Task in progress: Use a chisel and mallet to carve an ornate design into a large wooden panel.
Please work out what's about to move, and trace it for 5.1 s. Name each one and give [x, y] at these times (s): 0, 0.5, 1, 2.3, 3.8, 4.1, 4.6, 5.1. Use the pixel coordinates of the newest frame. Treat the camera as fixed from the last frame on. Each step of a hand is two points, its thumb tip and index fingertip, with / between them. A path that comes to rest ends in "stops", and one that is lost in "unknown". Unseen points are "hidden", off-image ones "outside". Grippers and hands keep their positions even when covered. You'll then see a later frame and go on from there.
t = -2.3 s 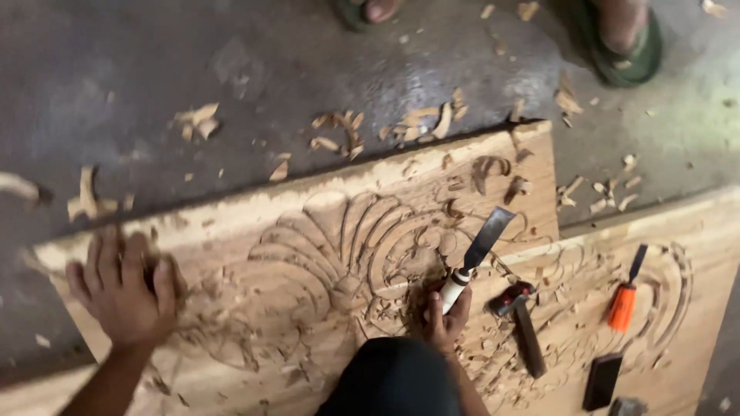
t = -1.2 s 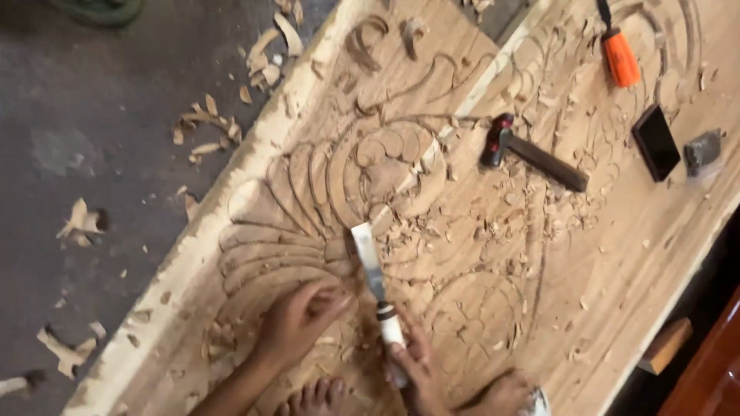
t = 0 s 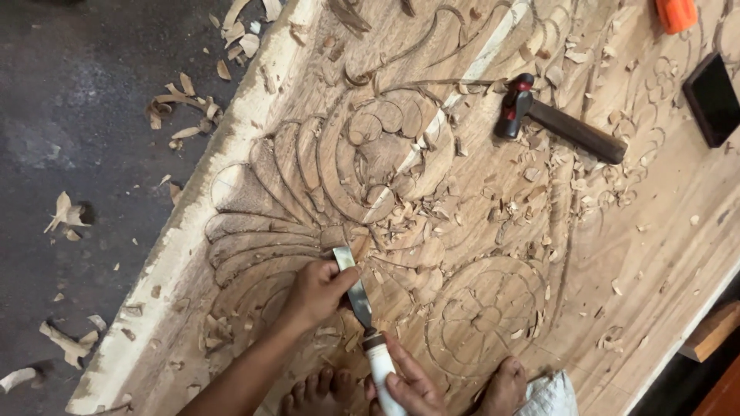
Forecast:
white-handled flat chisel: [369, 329] [377, 319] [372, 314] [313, 309] [340, 317] [370, 317] [376, 313] [355, 307]
left hand: [355, 271]/[356, 288] [353, 267]/[356, 282] [348, 262]/[348, 273] [300, 252]/[307, 258] [316, 260]/[323, 262] [347, 268]/[351, 276] [348, 266]/[352, 270] [334, 252]/[338, 261]
right hand: [389, 379]/[384, 339] [398, 359]/[390, 319] [441, 357]/[420, 330] [351, 353]/[349, 302] [376, 364]/[372, 326] [396, 360]/[382, 325] [404, 350]/[388, 315] [377, 347]/[367, 310]

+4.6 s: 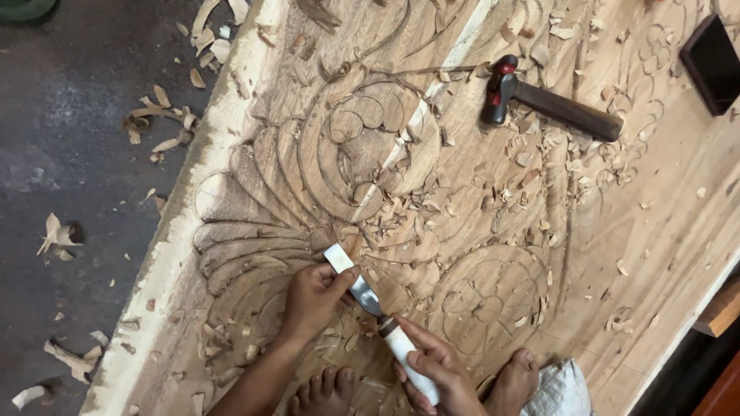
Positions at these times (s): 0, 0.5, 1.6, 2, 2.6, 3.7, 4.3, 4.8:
white-handled flat chisel: [383, 320] [361, 315] [374, 322] [366, 320] [321, 297] [355, 311] [307, 322] [374, 329]
left hand: [353, 273]/[358, 276] [338, 259]/[343, 268] [347, 274]/[348, 279] [343, 264]/[347, 267] [291, 216]/[297, 222] [341, 259]/[345, 269] [292, 261]/[303, 258] [346, 277]/[347, 288]
right hand: [411, 359]/[396, 322] [383, 356]/[375, 316] [402, 361]/[387, 323] [389, 362]/[379, 320] [353, 347]/[352, 298] [369, 355]/[364, 313] [317, 366]/[334, 317] [396, 364]/[386, 325]

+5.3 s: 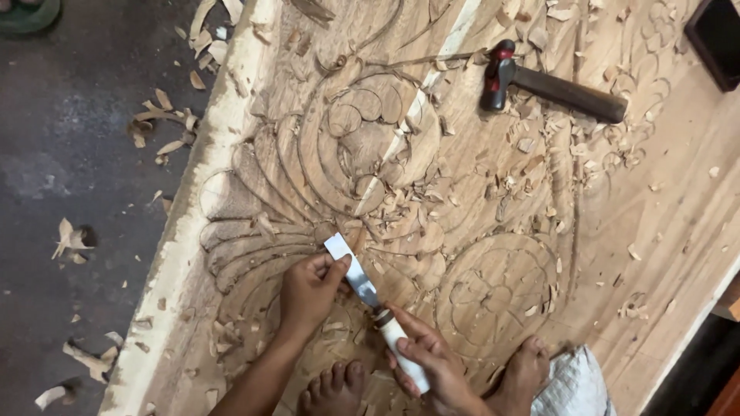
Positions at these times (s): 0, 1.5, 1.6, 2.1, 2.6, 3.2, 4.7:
white-handled flat chisel: [379, 311] [356, 299] [345, 297] [372, 308] [324, 303] [370, 294] [384, 284]
left hand: [346, 260]/[349, 271] [324, 246]/[329, 259] [307, 243]/[313, 250] [339, 254]/[342, 271] [278, 248]/[289, 257] [341, 243]/[343, 258] [329, 258]/[333, 253]
right hand: [400, 340]/[387, 305] [372, 332]/[363, 296] [356, 327]/[351, 289] [388, 342]/[381, 307] [350, 340]/[341, 300] [389, 325]/[376, 292] [396, 324]/[399, 284]

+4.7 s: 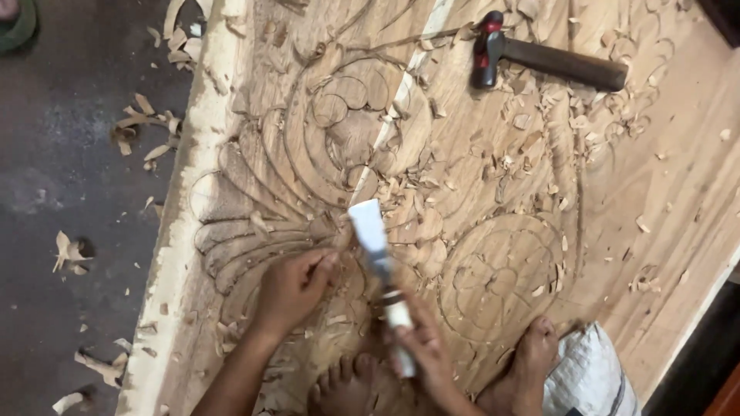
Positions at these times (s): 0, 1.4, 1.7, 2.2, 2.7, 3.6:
white-handled flat chisel: [388, 289] [280, 148] [289, 150] [282, 151] [293, 152] [318, 171]
left hand: [332, 264]/[337, 258] [292, 137]/[296, 133] [308, 141]/[307, 134] [298, 146]/[298, 135] [318, 149]/[313, 133] [333, 167]/[332, 146]
right hand: [400, 330]/[403, 288] [456, 256]/[447, 224] [397, 149]/[377, 117] [272, 54]/[252, 31] [153, 25]/[168, 40] [180, 83]/[196, 77]

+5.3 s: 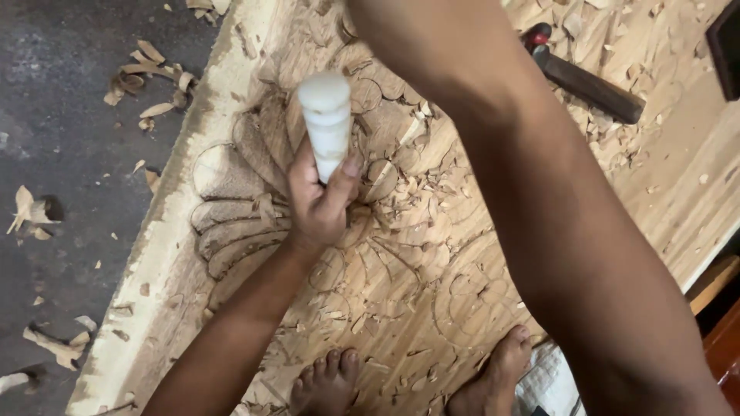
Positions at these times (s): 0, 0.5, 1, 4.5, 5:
white-handled flat chisel: [331, 156] [326, 150] [343, 155] [255, 268] [276, 261]
left hand: [351, 158]/[352, 137] [348, 159]/[350, 146] [364, 168]/[365, 152] [311, 251]/[331, 260] [550, 319]/[556, 340]

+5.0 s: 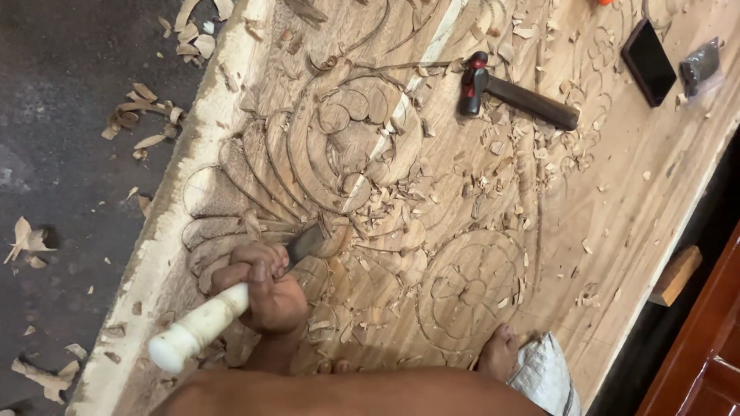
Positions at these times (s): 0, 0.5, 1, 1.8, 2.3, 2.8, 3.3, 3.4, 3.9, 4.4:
white-handled flat chisel: [240, 296] [244, 308] [256, 307] [251, 338] [227, 203] [295, 151] [295, 158] [299, 154] [323, 154] [333, 282]
left hand: [502, 328]/[510, 347] [269, 274]/[257, 282] [277, 274]/[264, 282] [276, 340]/[272, 314] [252, 204]/[253, 192] [324, 150]/[324, 157] [329, 159]/[322, 168] [328, 157]/[324, 162] [342, 163]/[347, 154] [355, 296]/[362, 287]

